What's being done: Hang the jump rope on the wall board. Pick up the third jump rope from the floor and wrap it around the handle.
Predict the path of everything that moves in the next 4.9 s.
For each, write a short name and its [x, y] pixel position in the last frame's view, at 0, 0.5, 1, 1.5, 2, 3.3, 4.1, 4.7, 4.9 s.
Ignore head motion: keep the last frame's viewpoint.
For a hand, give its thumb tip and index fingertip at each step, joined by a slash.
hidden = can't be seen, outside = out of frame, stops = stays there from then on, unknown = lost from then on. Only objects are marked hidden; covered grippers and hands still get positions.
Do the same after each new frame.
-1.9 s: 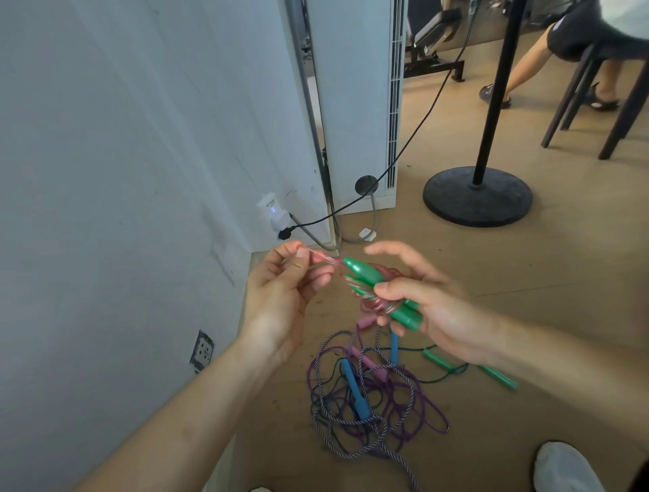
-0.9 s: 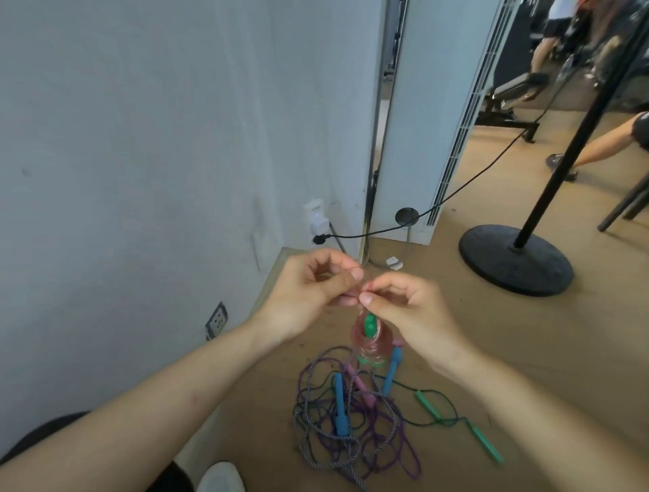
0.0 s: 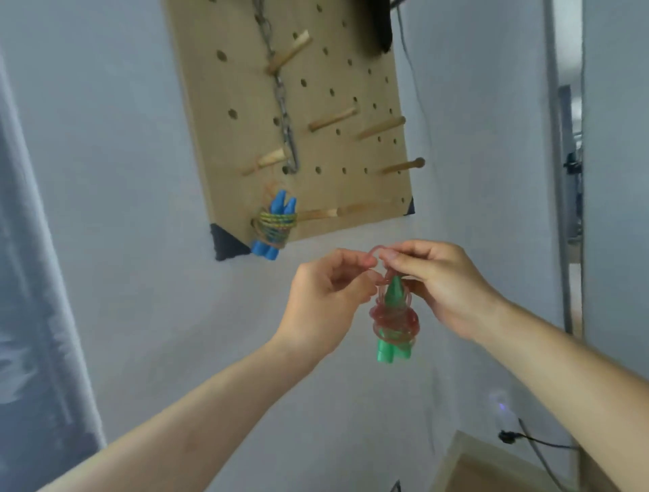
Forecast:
red jump rope with green handles: [394, 322] [309, 179] [314, 101] [306, 96] [298, 111] hidden hidden hidden hidden
left hand: [370, 277]/[373, 267] [278, 115]/[277, 106] [291, 39]/[285, 27] [288, 48]/[285, 40] [281, 39]/[277, 29] outside outside outside outside
right hand: [383, 256]/[374, 255] [304, 109]/[298, 110] [309, 30]/[310, 35] [316, 35]/[308, 41] [324, 56]/[319, 57] outside outside outside outside

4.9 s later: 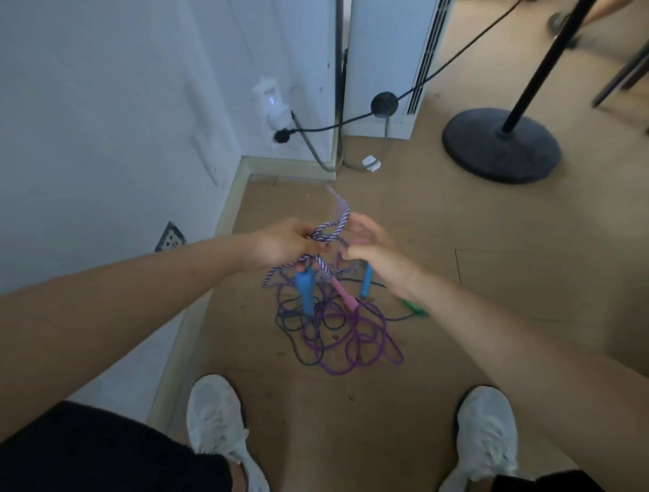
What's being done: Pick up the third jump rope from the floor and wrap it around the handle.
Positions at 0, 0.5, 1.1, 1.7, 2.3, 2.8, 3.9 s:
striped jump rope with blue handles: [312, 264] [311, 213] [299, 190] [317, 208] [353, 202] [364, 218] [332, 188]
left hand: [327, 248]/[328, 251] [292, 124]/[307, 132] [254, 113]/[270, 123] [326, 133]/[344, 154] [278, 131]/[285, 137] [221, 123]/[227, 122] [285, 78]/[306, 62]
right hand: [343, 260]/[338, 219] [376, 210]/[377, 214] [391, 172]/[388, 176] [318, 215]/[322, 182] [367, 183]/[364, 187] [406, 237]/[390, 227] [317, 201]/[308, 176]

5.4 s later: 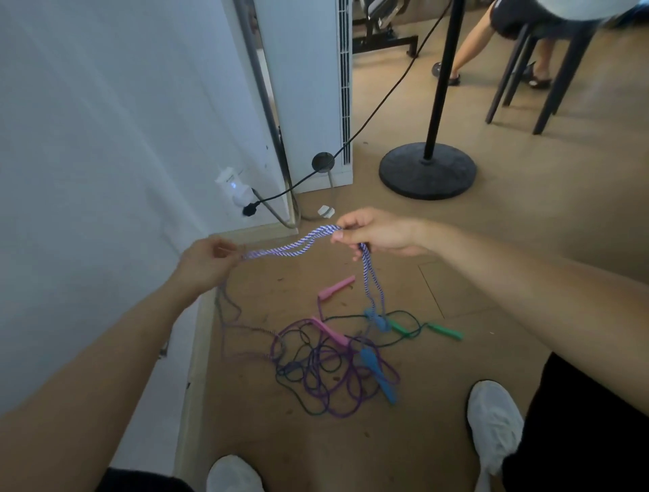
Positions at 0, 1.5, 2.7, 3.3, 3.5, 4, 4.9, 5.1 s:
striped jump rope with blue handles: [345, 249] [353, 283] [350, 258] [340, 261] [325, 247] [330, 227] [356, 210] [360, 235]
left hand: [241, 257]/[239, 253] [344, 269]/[342, 258] [337, 268]/[332, 250] [303, 226]/[317, 233] [281, 210]/[299, 227] [277, 217]/[288, 223] [321, 259]/[311, 262] [310, 264]/[286, 274]
right hand: [335, 239]/[335, 246] [338, 208]/[331, 220] [328, 251]/[322, 252] [346, 294]/[330, 290] [338, 283]/[321, 285] [334, 249]/[320, 259] [359, 229]/[367, 229] [370, 254]/[385, 248]

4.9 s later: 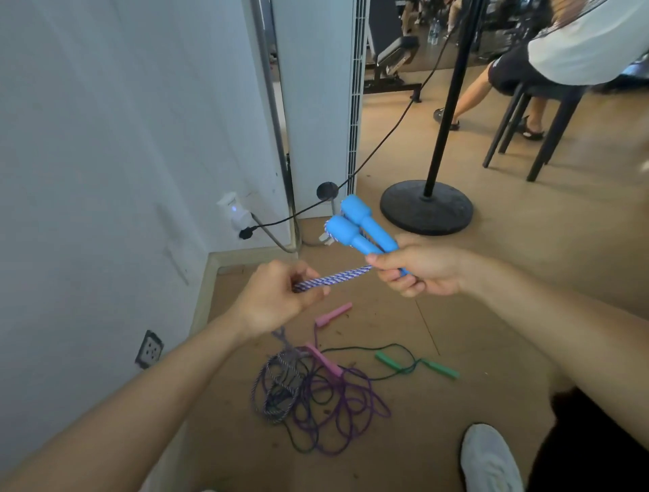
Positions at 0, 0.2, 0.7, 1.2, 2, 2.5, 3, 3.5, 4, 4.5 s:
striped jump rope with blue handles: [365, 243] [367, 267] [343, 319] [350, 311] [407, 234] [357, 335] [355, 314] [391, 233] [359, 296] [348, 322]
left hand: [328, 288]/[318, 290] [317, 292]/[292, 300] [312, 299]/[311, 291] [311, 286]/[316, 288] [330, 322]/[332, 331] [338, 280]/[327, 292] [297, 281]/[290, 288] [282, 286]/[285, 279] [335, 310]/[328, 316] [324, 273]/[319, 261]
right hand: [367, 261]/[374, 262] [375, 286]/[390, 281] [354, 337]/[372, 323] [362, 333]/[377, 331] [402, 247]/[415, 237] [368, 354]/[364, 332] [356, 335]/[381, 331] [392, 235]/[393, 247] [371, 312]/[381, 297] [347, 340]/[394, 327]

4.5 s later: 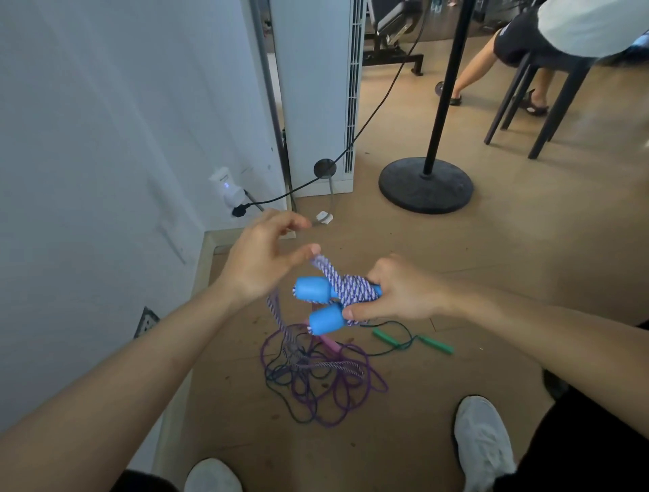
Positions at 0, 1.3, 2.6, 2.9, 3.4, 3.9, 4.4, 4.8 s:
striped jump rope with blue handles: [345, 295] [317, 219] [360, 302] [352, 276] [273, 212] [299, 262] [357, 318] [358, 322]
left hand: [321, 246]/[316, 235] [324, 248]/[327, 216] [357, 305]/[356, 298] [340, 281]/[345, 233] [263, 207]/[278, 212] [306, 285]/[297, 241] [331, 341]/[351, 286] [322, 330]/[379, 290]
right hand: [344, 314]/[391, 301] [316, 298]/[317, 291] [369, 242]/[376, 245] [374, 256]/[367, 256] [368, 276]/[368, 267] [367, 260]/[373, 261] [359, 253]/[365, 241] [366, 236]/[375, 228]

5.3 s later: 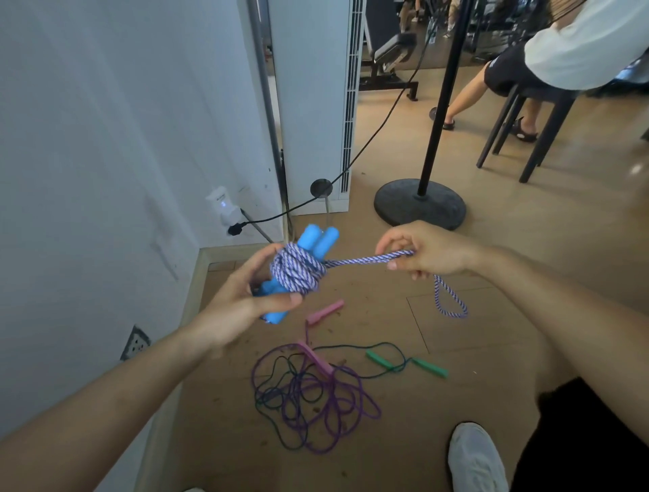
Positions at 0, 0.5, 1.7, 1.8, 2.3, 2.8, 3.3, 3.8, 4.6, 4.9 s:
striped jump rope with blue handles: [297, 270] [289, 282] [321, 307] [321, 308] [319, 290] [333, 278] [335, 274] [342, 288] stops
left hand: [302, 304]/[293, 248] [293, 310]/[285, 259] [311, 335]/[309, 286] [309, 336]/[308, 289] [290, 281]/[303, 268] [297, 284]/[296, 273] [288, 252]/[301, 271] [283, 232]/[283, 225] [299, 262]/[298, 246] [299, 269]/[289, 256]
right hand: [388, 265]/[378, 256] [358, 330]/[344, 327] [330, 345]/[299, 270] [327, 343]/[298, 274] [318, 319]/[308, 266] [340, 309]/[342, 262] [327, 308]/[332, 279] [337, 273]/[309, 270] [343, 266]/[312, 286] [335, 262]/[312, 292]

